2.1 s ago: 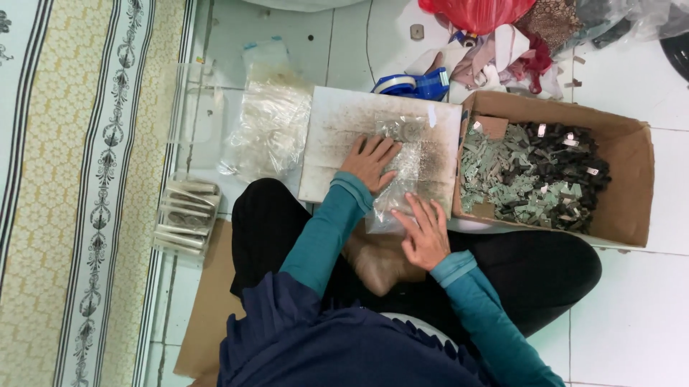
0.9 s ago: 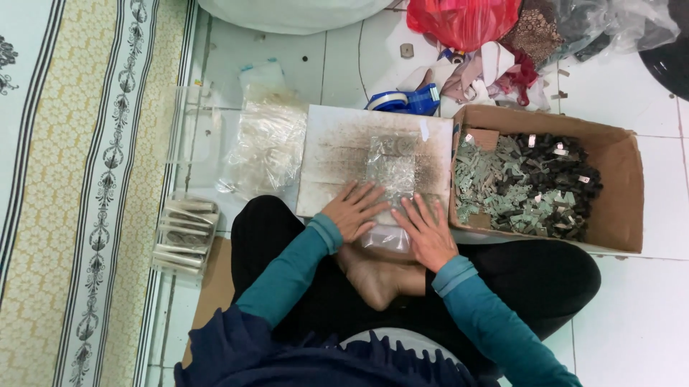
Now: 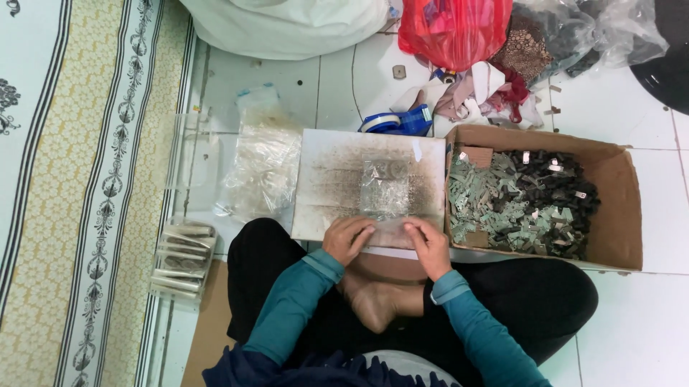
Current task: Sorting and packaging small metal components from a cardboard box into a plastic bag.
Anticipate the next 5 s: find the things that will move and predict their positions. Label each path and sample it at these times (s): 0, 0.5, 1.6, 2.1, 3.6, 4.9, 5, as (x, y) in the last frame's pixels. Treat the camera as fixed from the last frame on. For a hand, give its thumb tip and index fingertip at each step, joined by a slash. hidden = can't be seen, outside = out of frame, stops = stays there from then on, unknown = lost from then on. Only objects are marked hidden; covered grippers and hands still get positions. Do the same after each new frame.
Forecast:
clear plastic bag of small metal parts: (385, 199) (384, 193) (386, 195) (385, 192) (386, 184) (384, 175) (385, 175)
left hand: (372, 230)/(376, 223) (364, 196)/(362, 197) (396, 231)/(388, 192) (386, 232)/(389, 204) (374, 184)/(375, 186) (374, 191)/(363, 195) (372, 190)/(361, 193)
right hand: (406, 226)/(404, 221) (398, 199)/(403, 197) (401, 194)/(403, 183) (383, 237)/(390, 204) (402, 185)/(405, 188) (398, 191)/(402, 190) (397, 191)/(404, 191)

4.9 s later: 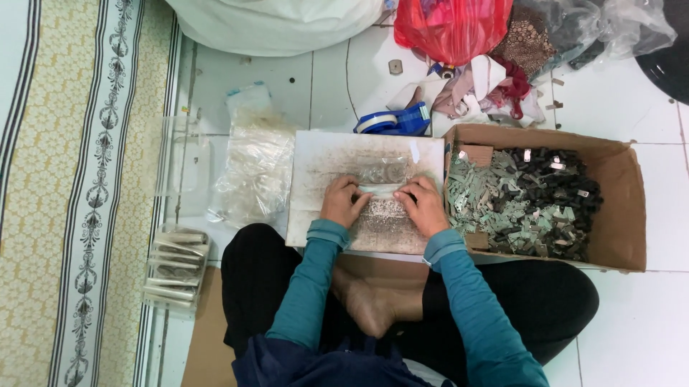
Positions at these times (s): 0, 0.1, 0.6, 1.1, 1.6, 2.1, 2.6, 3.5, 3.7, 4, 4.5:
left hand: (371, 194)/(360, 197) (369, 192)/(358, 196) (375, 197)/(380, 194) (369, 195)/(363, 193) (361, 184)/(354, 192) (368, 192)/(372, 188) (369, 185)/(364, 184) (374, 185)/(389, 182) stops
right hand: (396, 194)/(400, 193) (395, 193)/(402, 193) (407, 193)/(400, 191) (402, 193)/(403, 191) (401, 188)/(408, 185) (404, 192)/(397, 189) (400, 183)/(401, 181) (403, 180)/(412, 177) (405, 176)/(410, 172) (427, 104)/(421, 103) (413, 110)/(417, 113)

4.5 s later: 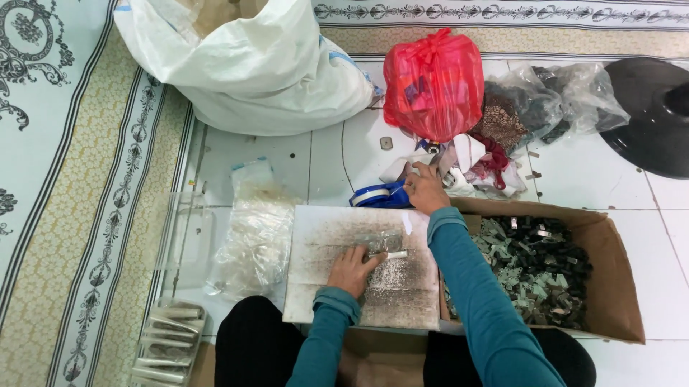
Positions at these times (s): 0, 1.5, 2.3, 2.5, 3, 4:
clear plastic bag of small metal parts: (384, 247) (383, 245) (375, 245) (377, 246) (386, 245) (189, 339)
left hand: (369, 261)/(383, 256) (367, 259)/(381, 254) (372, 256)/(373, 259) (371, 257)/(374, 259) (376, 258)/(374, 257) (182, 324)/(179, 322)
right hand: (405, 184)/(409, 186) (425, 175)/(428, 160) (396, 254)/(379, 232) (394, 254)/(379, 231) (395, 258)/(398, 242) (185, 342)/(191, 336)

